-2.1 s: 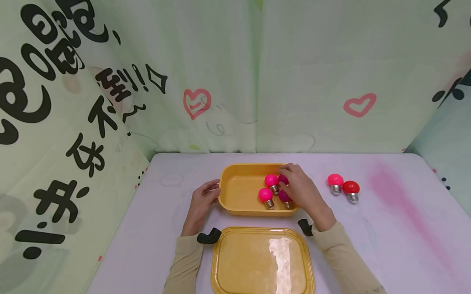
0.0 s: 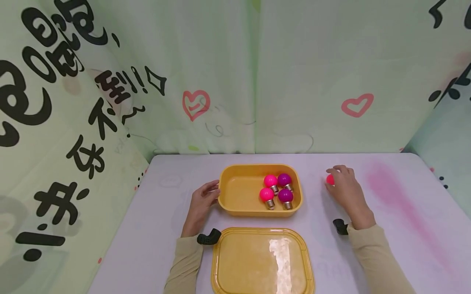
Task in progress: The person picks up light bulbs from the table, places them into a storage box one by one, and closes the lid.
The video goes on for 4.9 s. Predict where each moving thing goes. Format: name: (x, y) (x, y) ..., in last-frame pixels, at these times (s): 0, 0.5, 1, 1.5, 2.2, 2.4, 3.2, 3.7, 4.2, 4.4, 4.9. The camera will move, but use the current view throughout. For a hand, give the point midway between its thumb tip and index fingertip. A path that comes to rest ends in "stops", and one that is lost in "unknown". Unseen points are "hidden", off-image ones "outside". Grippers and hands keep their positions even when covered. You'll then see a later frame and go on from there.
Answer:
coral pink light bulb: (331, 180) (331, 181) (330, 180) (322, 177) (302, 176) (297, 177) (269, 185) (254, 193) (250, 197) stops
right hand: (331, 178) (333, 180) (331, 181) (322, 179) (303, 178) (298, 178) (271, 186) (257, 194) (253, 197) stops

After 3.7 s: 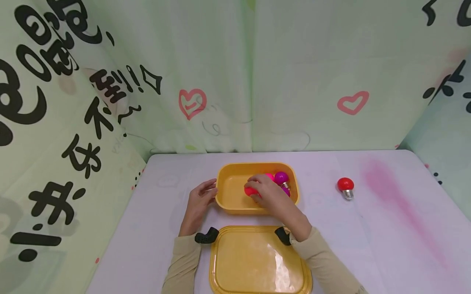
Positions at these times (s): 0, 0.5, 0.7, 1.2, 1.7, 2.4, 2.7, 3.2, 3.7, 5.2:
right hand: (254, 192) (250, 196) (250, 196) (250, 195) (253, 194) (269, 186) (278, 184) (296, 182) (309, 183) (343, 183)

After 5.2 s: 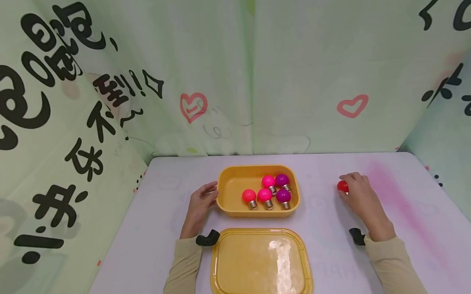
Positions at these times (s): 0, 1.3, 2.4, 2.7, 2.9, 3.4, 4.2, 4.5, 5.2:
red light bulb: (343, 187) (333, 181) (305, 182) (297, 182) (291, 183) (278, 186) (262, 194) (258, 196) (254, 196)
right hand: (343, 185) (336, 183) (307, 183) (299, 184) (294, 185) (281, 187) (265, 196) (262, 197) (258, 197)

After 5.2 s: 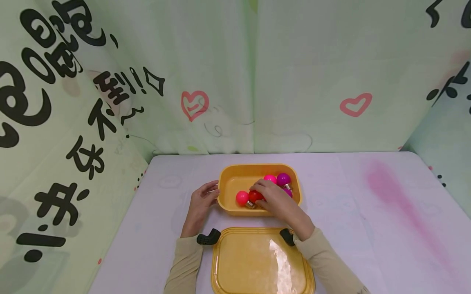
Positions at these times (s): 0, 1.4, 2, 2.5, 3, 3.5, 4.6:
left hand: (226, 185) (227, 184) (224, 184) (220, 188) (217, 200) (217, 213) (223, 241)
right hand: (259, 197) (260, 194) (266, 194) (278, 198) (295, 202) (307, 217) (306, 243)

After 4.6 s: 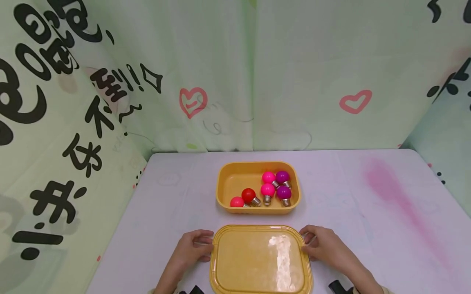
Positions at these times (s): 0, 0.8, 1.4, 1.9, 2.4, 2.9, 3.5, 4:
yellow plastic box lid: (261, 260) (260, 253) (261, 234) (262, 219) (263, 207) (266, 205) (265, 200) (262, 199)
left hand: (221, 239) (219, 232) (217, 216) (215, 205) (213, 199) (216, 198) stops
right hand: (304, 241) (305, 233) (311, 219) (314, 210) (321, 201) (321, 200) (318, 190) (314, 191)

